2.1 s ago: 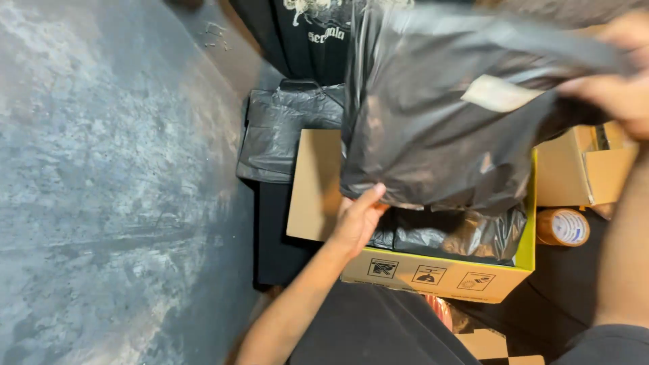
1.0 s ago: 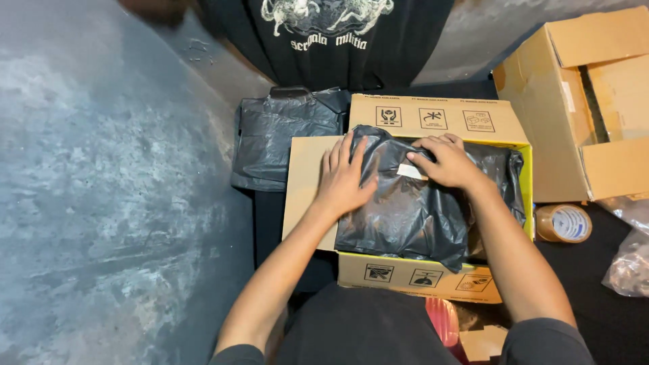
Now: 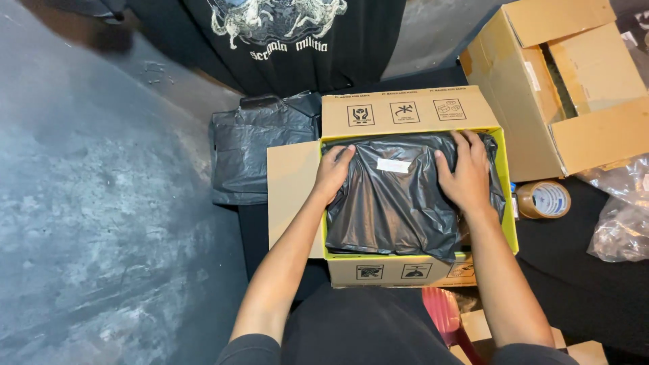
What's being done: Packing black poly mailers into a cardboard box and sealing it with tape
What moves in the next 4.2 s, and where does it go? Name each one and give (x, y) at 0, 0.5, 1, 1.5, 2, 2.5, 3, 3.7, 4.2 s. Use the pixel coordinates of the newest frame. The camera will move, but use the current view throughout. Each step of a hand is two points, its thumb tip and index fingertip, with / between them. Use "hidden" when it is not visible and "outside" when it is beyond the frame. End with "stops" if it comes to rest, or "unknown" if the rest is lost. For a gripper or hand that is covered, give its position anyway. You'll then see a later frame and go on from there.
black poly mailer package with white label: (396, 198) (407, 193) (407, 192) (418, 184) (418, 184) (418, 184) (418, 184) hidden hidden
flat black plastic bag: (256, 144) (256, 144) (256, 144) (256, 144) (263, 151) (230, 121) (314, 166) (412, 189) (409, 190)
left hand: (352, 146)/(354, 148) (373, 183)/(361, 153) (375, 181)/(360, 153) (296, 169)/(295, 154) (317, 210)/(312, 199) (277, 200)/(267, 190) (301, 162)/(307, 171) (326, 192)/(308, 167) (365, 210)/(350, 182)
right hand: (438, 155)/(453, 131) (417, 178)/(437, 146) (413, 175)/(431, 146) (334, 141)/(326, 138) (278, 155)/(275, 125) (258, 120)/(263, 112) (331, 176)/(327, 150) (505, 185)/(518, 177) (456, 179)/(473, 155)

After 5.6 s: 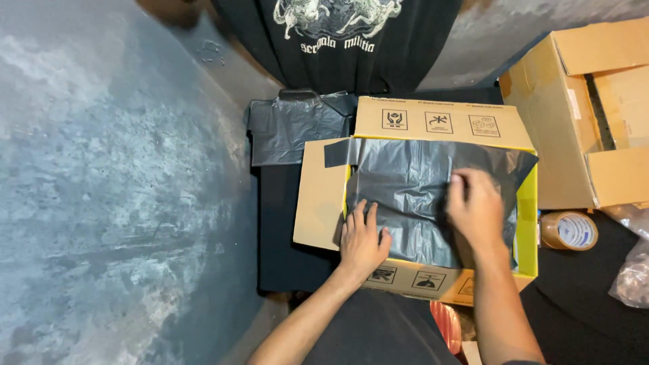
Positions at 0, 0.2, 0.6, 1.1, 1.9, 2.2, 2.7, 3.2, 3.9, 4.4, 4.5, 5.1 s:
flat black plastic bag: (431, 198) (444, 200) (438, 198) (439, 196) (445, 200) (432, 201) (437, 204) (437, 205) (326, 158) stops
cardboard box with yellow lining: (436, 203) (436, 203) (436, 203) (436, 203) (436, 203) (436, 203) (434, 202) (437, 207) (430, 205) (401, 209) (386, 210) (410, 214)
left hand: (384, 233)/(374, 205) (382, 236)/(370, 212) (375, 244)/(358, 224) (386, 235)/(368, 212) (388, 235)/(373, 209) (354, 223)/(359, 210) (300, 216)/(297, 211) (290, 221)/(286, 215) (374, 240)/(370, 218) (326, 248)/(325, 223) (311, 255)/(309, 231) (327, 255)/(318, 227)
right hand: (457, 178)/(454, 174) (358, 171)/(345, 149) (360, 158)/(357, 153) (353, 166)/(360, 159) (366, 157)/(369, 150) (471, 152)/(473, 156) (352, 164)/(346, 149) (348, 173)/(352, 161) (532, 214)/(520, 227) (498, 204)/(478, 217) (484, 202)/(466, 212) (506, 231)/(481, 229)

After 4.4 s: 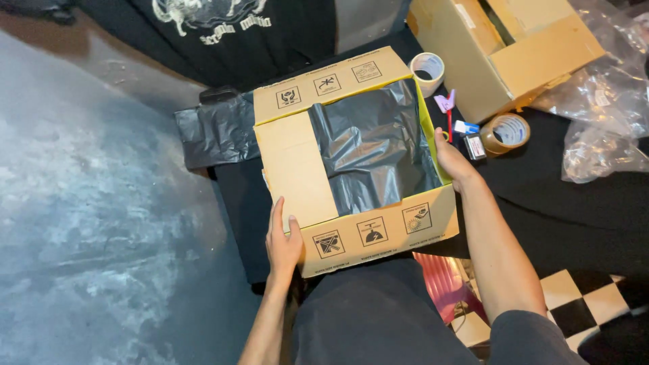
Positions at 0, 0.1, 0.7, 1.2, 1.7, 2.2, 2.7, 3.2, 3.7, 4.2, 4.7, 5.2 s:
cardboard box with yellow lining: (353, 162) (339, 168) (360, 168) (304, 150) (298, 161) (290, 159) (296, 162) (285, 147) (284, 147) (284, 145) (283, 140) (286, 151)
left hand: (291, 218)/(283, 196) (279, 229)/(270, 208) (286, 220)/(274, 199) (235, 212)/(224, 199) (226, 206)/(224, 202) (243, 218)/(236, 197) (249, 273)/(235, 236) (269, 223)/(247, 201) (276, 187)/(247, 169) (273, 188)/(248, 170) (272, 185)/(247, 167) (219, 206)/(196, 196)
right hand: (427, 124)/(422, 145) (415, 126)/(409, 144) (449, 149)/(431, 158) (391, 120)/(384, 125) (393, 126)/(400, 129) (324, 191)/(323, 163) (405, 182)/(384, 150) (364, 152)/(362, 133) (291, 138)/(290, 113) (255, 146)/(250, 122) (273, 100)/(275, 94) (348, 66)/(342, 65)

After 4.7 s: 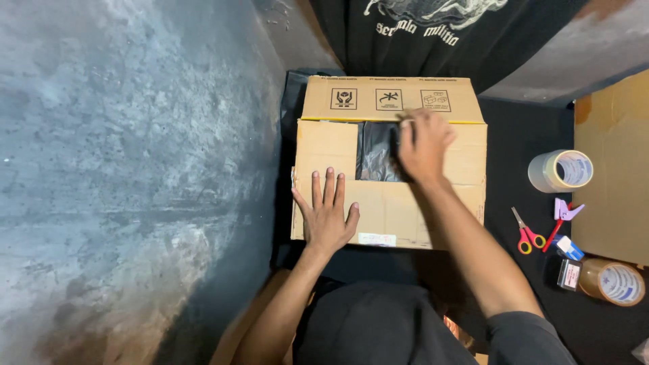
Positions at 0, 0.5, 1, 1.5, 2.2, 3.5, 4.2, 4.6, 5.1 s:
cardboard box with yellow lining: (390, 170) (391, 187) (389, 184) (388, 186) (388, 184) (406, 192) stops
thin cream masking tape roll: (572, 168) (572, 168) (572, 168) (572, 168) (572, 168) (572, 168) (573, 174) (524, 223) (522, 230)
wide clear packing tape roll: (556, 171) (556, 171) (556, 171) (556, 171) (556, 171) (556, 171) (556, 171) (556, 171) (541, 169)
left hand: (356, 207)/(342, 176) (301, 205)/(284, 182) (319, 180)/(291, 164) (318, 188)/(292, 177) (304, 174)/(287, 165) (332, 180)/(312, 164) (429, 216)/(430, 186) (428, 215)/(429, 185) (402, 200)/(408, 188)
right hand: (403, 125)/(406, 118) (504, 139)/(492, 127) (465, 176)/(488, 164) (461, 194)/(486, 186) (480, 183)/(485, 188) (482, 209)/(495, 192) (534, 193)/(548, 175) (524, 204)/(525, 215) (535, 175)/(532, 173)

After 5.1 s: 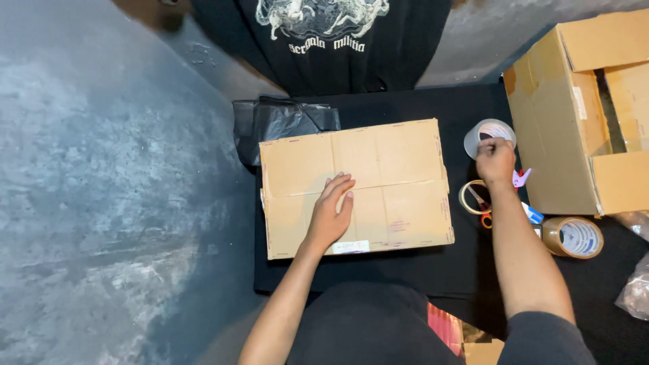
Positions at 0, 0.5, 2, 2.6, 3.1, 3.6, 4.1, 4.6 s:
wide clear packing tape roll: (490, 140) (474, 140) (306, 210) (303, 217) (295, 230) (275, 239) (278, 232) (276, 230)
left hand: (351, 196)/(355, 183) (331, 211)/(334, 194) (314, 240)/(309, 216) (310, 251)/(304, 229) (294, 252)/(294, 230) (291, 253)/(290, 226) (294, 247)/(289, 220) (298, 244)/(291, 219)
right hand: (486, 146)/(483, 145) (471, 146)/(479, 145) (339, 236)/(339, 226) (339, 244)/(334, 223) (338, 250)/(328, 225) (336, 238)/(337, 200) (326, 242)/(316, 225) (324, 238)/(316, 216)

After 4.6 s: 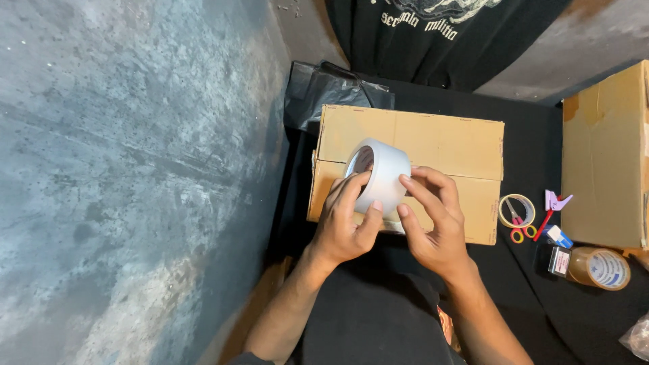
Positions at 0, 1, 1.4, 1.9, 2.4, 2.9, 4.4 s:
wide clear packing tape roll: (377, 177) (374, 185) (372, 184) (375, 187) (372, 191) (373, 189) (377, 190)
left hand: (377, 202)/(374, 176) (385, 207)/(384, 181) (389, 208)/(385, 183) (384, 206)/(380, 185) (386, 213)/(382, 191) (390, 211)/(387, 187) (391, 212)/(386, 187)
right hand: (403, 203)/(404, 178) (406, 194)/(408, 193) (410, 194)/(413, 190) (403, 199)/(401, 188) (402, 200)/(407, 200) (410, 202)/(411, 193) (395, 200)/(390, 192)

